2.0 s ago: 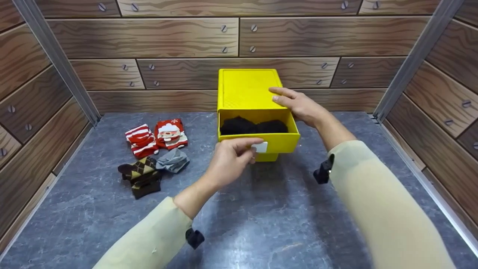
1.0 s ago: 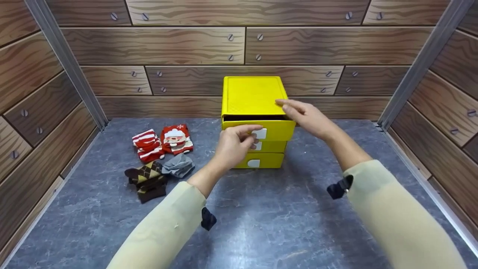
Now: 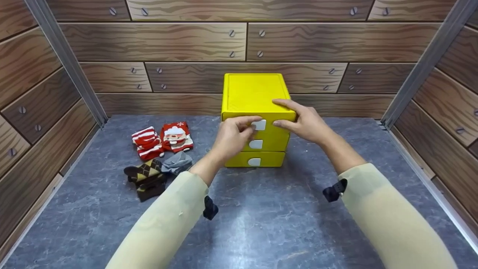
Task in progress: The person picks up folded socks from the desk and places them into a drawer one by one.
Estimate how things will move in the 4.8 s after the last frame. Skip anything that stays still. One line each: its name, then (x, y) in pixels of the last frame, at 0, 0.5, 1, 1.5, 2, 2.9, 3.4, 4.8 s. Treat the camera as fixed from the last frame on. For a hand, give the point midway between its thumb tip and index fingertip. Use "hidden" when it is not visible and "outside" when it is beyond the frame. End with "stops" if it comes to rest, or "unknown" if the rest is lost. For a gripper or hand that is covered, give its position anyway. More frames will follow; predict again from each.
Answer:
yellow drawer with white handle: (256, 143) (256, 143) (256, 143) (256, 143) (257, 143) (258, 148) (259, 159) (260, 174)
left hand: (266, 128) (259, 138) (258, 145) (264, 147) (264, 146) (265, 151) (267, 166) (269, 192)

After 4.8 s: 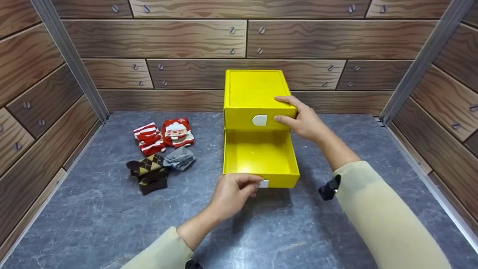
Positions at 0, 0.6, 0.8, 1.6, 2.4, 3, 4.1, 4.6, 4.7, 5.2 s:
brown argyle folded socks: (149, 173) (149, 173) (149, 173) (149, 173) (149, 173) (151, 171) (153, 167) (153, 151) (156, 148) (189, 135)
left hand: (268, 185) (267, 186) (265, 188) (181, 150) (147, 157) (158, 165) (160, 161) (159, 149) (162, 146) (194, 136)

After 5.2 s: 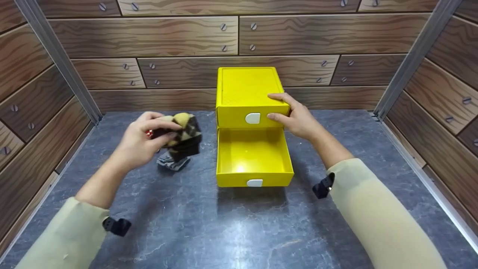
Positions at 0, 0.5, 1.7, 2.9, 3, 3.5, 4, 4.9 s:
brown argyle folded socks: (179, 135) (225, 134) (269, 153) (269, 158) stops
left hand: (187, 135) (231, 133) (276, 152) (277, 160) (277, 160) (277, 160) (274, 152) (220, 138)

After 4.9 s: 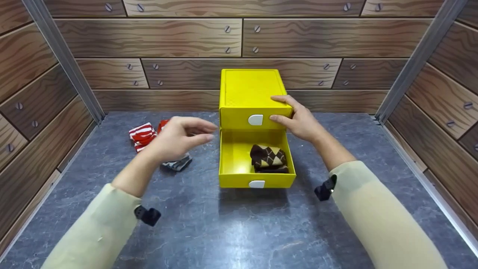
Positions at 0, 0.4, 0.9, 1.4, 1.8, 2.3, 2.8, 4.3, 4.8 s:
gray folded socks: (177, 162) (177, 162) (177, 162) (177, 162) (177, 162) (178, 159) (178, 158) (187, 161) (194, 152)
left hand: (223, 138) (195, 139) (171, 141) (174, 152) (179, 158) (182, 163) (183, 159) (196, 165) (202, 156)

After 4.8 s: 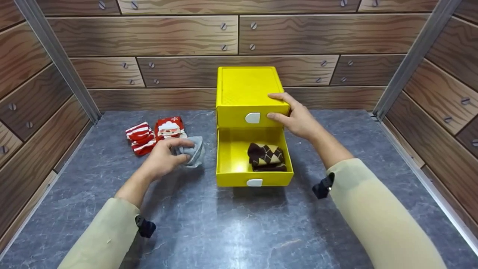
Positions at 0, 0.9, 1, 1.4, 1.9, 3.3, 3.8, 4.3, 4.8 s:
gray folded socks: (190, 152) (202, 140) (206, 140) (221, 141) (233, 148) (234, 154) stops
left hand: (199, 155) (212, 144) (215, 144) (230, 144) (242, 149) (241, 157) stops

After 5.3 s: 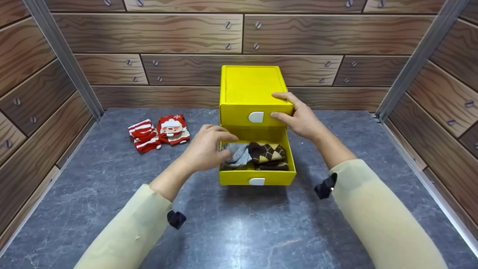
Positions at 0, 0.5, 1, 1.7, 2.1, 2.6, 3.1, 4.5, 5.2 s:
yellow drawer with white handle: (257, 164) (257, 164) (257, 164) (257, 164) (257, 164) (257, 165) (257, 165) (255, 142) (254, 136)
left hand: (242, 150) (248, 166) (256, 189) (262, 188) (264, 186) (263, 184) (263, 183) (259, 147) (259, 140)

